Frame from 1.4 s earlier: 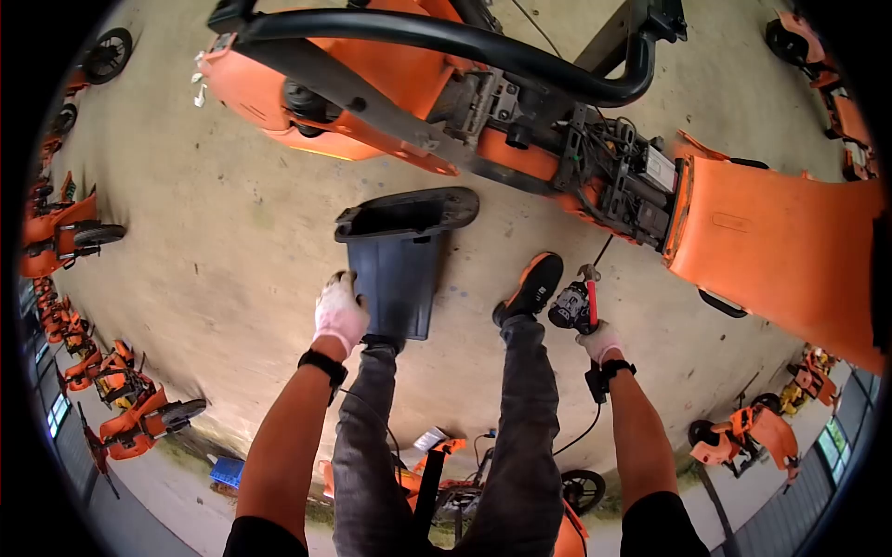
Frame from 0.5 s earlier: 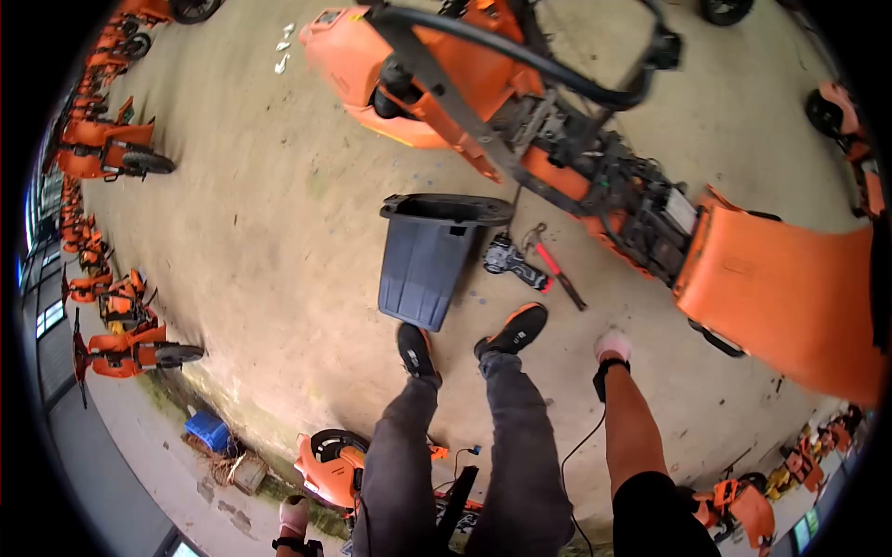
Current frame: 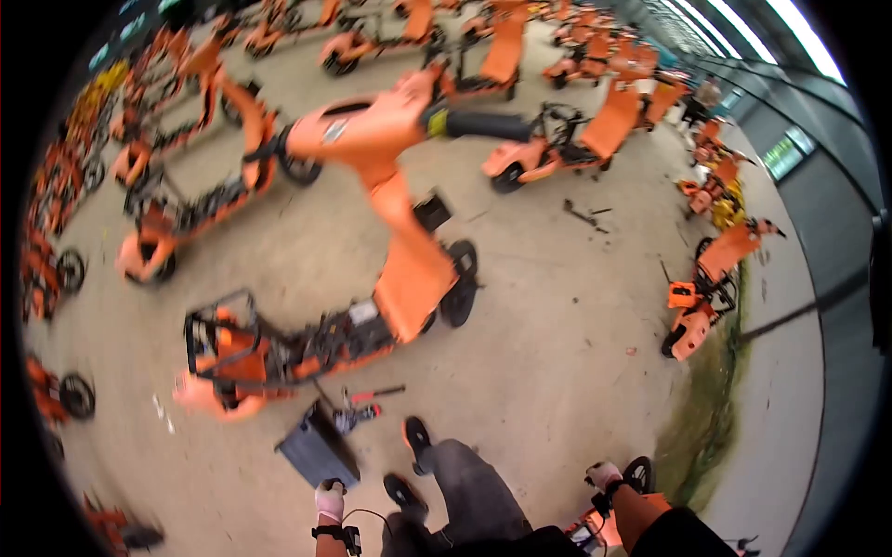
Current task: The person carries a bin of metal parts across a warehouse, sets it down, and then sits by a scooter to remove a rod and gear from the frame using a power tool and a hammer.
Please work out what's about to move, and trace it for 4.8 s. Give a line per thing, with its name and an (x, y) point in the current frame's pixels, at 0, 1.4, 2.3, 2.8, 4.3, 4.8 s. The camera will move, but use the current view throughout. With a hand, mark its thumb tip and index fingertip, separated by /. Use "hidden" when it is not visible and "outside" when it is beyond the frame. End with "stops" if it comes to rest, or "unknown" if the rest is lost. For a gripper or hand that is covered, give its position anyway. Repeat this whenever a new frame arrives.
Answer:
left hand: (338, 481)/(340, 480) (598, 208)/(595, 214) (639, 183)/(639, 187) (637, 130)/(634, 132) (558, 48)/(557, 50) (505, 3)/(504, 3)
right hand: (589, 468)/(589, 473) (698, 351)/(696, 351) (697, 197)/(696, 200) (694, 180)/(694, 183) (567, 35)/(566, 37) (567, 34)/(566, 35)

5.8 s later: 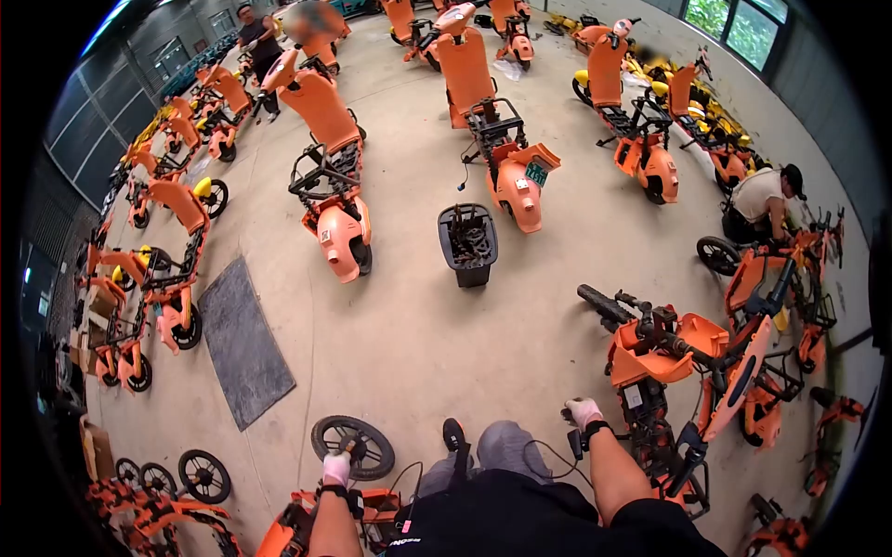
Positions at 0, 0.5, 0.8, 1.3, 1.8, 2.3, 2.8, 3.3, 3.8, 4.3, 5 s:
black bin full of rusty metal parts: (468, 242) (468, 242) (468, 242) (465, 246) (463, 259) (489, 325) (528, 541) outside hidden hidden hidden
left hand: (348, 451)/(351, 451) (389, 257)/(388, 263) (409, 201)/(407, 208) (464, 215)/(459, 219) (466, 221)/(460, 225) (521, 286)/(510, 289) (598, 538)/(593, 541) outside unknown
right hand: (565, 400)/(562, 403) (538, 285)/(534, 288) (509, 267)/(501, 271) (484, 269)/(476, 275) (479, 292)/(474, 295) (463, 376)/(454, 374) outside outside unknown

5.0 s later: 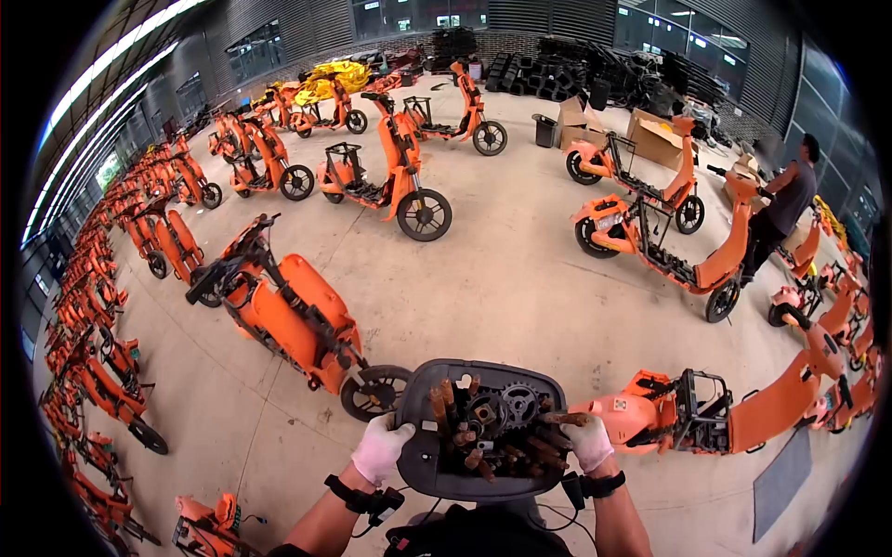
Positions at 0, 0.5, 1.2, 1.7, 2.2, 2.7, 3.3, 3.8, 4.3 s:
black bin full of rusty metal parts: (482, 429) (514, 187) (527, 104) (528, 93) (527, 81) (520, 69) (502, 63) (487, 57) (474, 55)
left hand: (413, 419)/(421, 414) (475, 190)/(477, 194) (506, 105)/(507, 107) (511, 90)/(512, 92) (514, 79)/(514, 81) (508, 69)/(508, 70) (492, 63)/(492, 65) (478, 58)/(478, 60) (466, 55)/(466, 56)
right hand: (563, 424)/(553, 419) (561, 202)/(553, 201) (551, 115)/(547, 115) (547, 104)/(548, 107) (541, 89)/(543, 93) (532, 75)/(530, 76) (514, 69)/(513, 70) (496, 60)/(494, 61) (482, 58)/(480, 59)

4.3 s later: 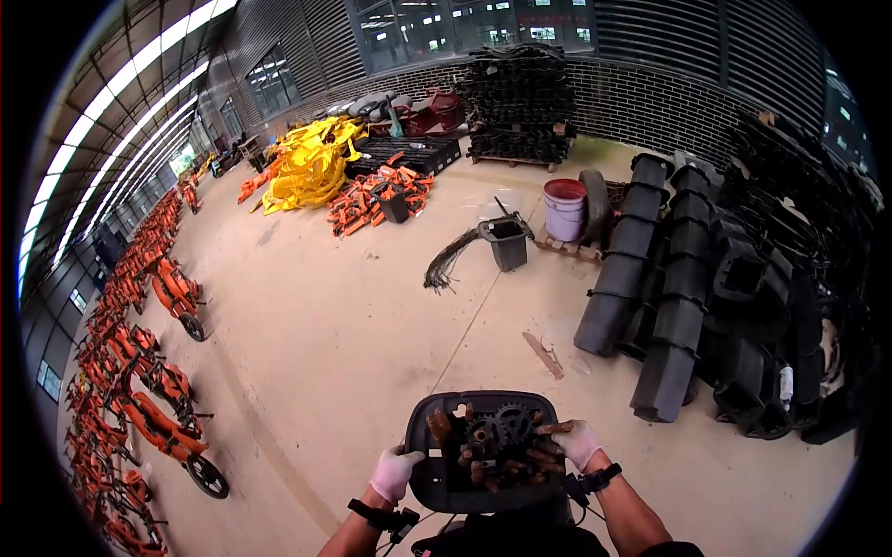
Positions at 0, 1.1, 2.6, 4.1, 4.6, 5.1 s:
black bin full of rusty metal parts: (486, 451) (501, 233) (515, 250) stops
empty black plastic bin: (506, 242) (506, 242) (504, 244) (484, 233) (491, 240) (454, 235)
left hand: (423, 449)/(425, 446) (470, 241)/(475, 251) (487, 239)/(487, 241) (394, 280)/(392, 284) (450, 315)/(449, 324) (547, 342)/(551, 341)
right hand: (555, 431)/(545, 426) (527, 231)/(532, 237) (565, 247)/(565, 251) (522, 212)/(519, 227) (536, 211)/(528, 226) (465, 194)/(462, 201)

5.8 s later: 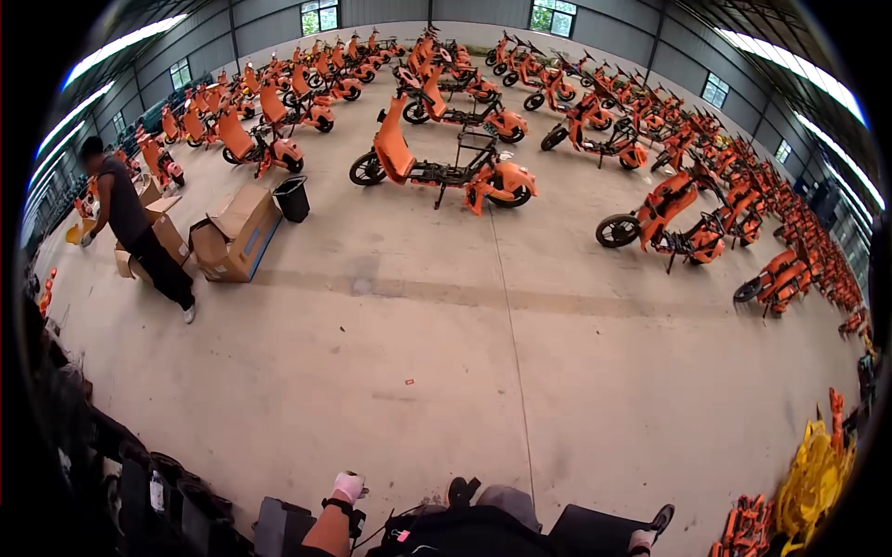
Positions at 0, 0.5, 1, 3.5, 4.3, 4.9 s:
empty black plastic bin: (599, 535) (527, 325) (348, 145) (395, 87) (388, 51) (385, 41)
left hand: (362, 473)/(360, 474) (320, 418)/(323, 420) (309, 282)/(312, 289) (344, 74)/(343, 76) (355, 74)/(355, 75) (378, 40)/(379, 43)
right hand: (636, 526)/(641, 523) (536, 313)/(538, 310) (361, 133)/(364, 136) (404, 81)/(404, 83) (393, 47)/(395, 47) (387, 41)/(388, 41)

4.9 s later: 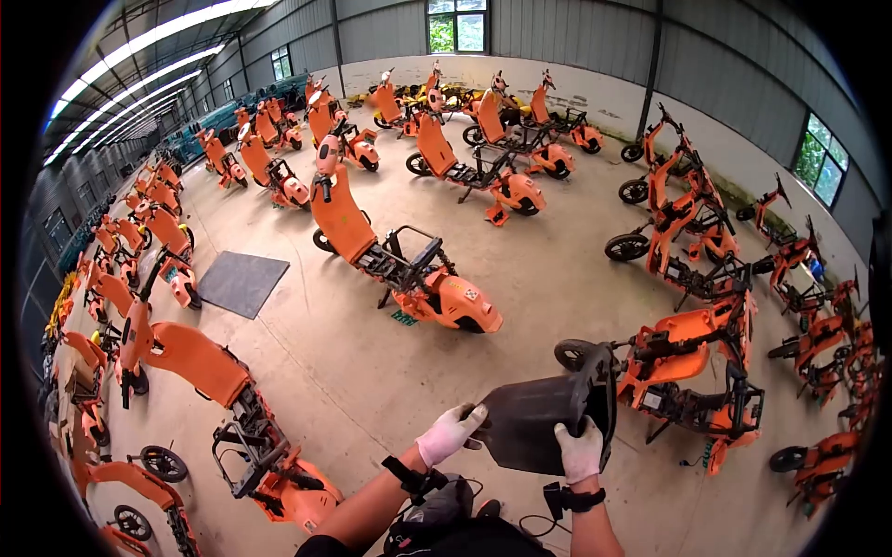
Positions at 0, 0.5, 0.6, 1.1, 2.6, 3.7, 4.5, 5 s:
empty black plastic bin: (546, 421) (556, 233) (567, 213) (588, 160) (626, 122) (692, 156) (726, 202) (727, 233)
left hand: (483, 405)/(489, 411) (564, 213)/(565, 227) (568, 194)/(569, 207) (577, 154)/(578, 156) (620, 117)/(621, 120) (685, 151)/(685, 152) (725, 196)/(725, 199) (732, 230)/(731, 234)
right hand: (562, 422)/(568, 416) (578, 242)/(584, 240) (575, 227)/(582, 221) (583, 169)/(583, 165) (629, 128)/(628, 129) (683, 164)/(682, 166) (686, 184)/(685, 185) (694, 195)/(692, 196)

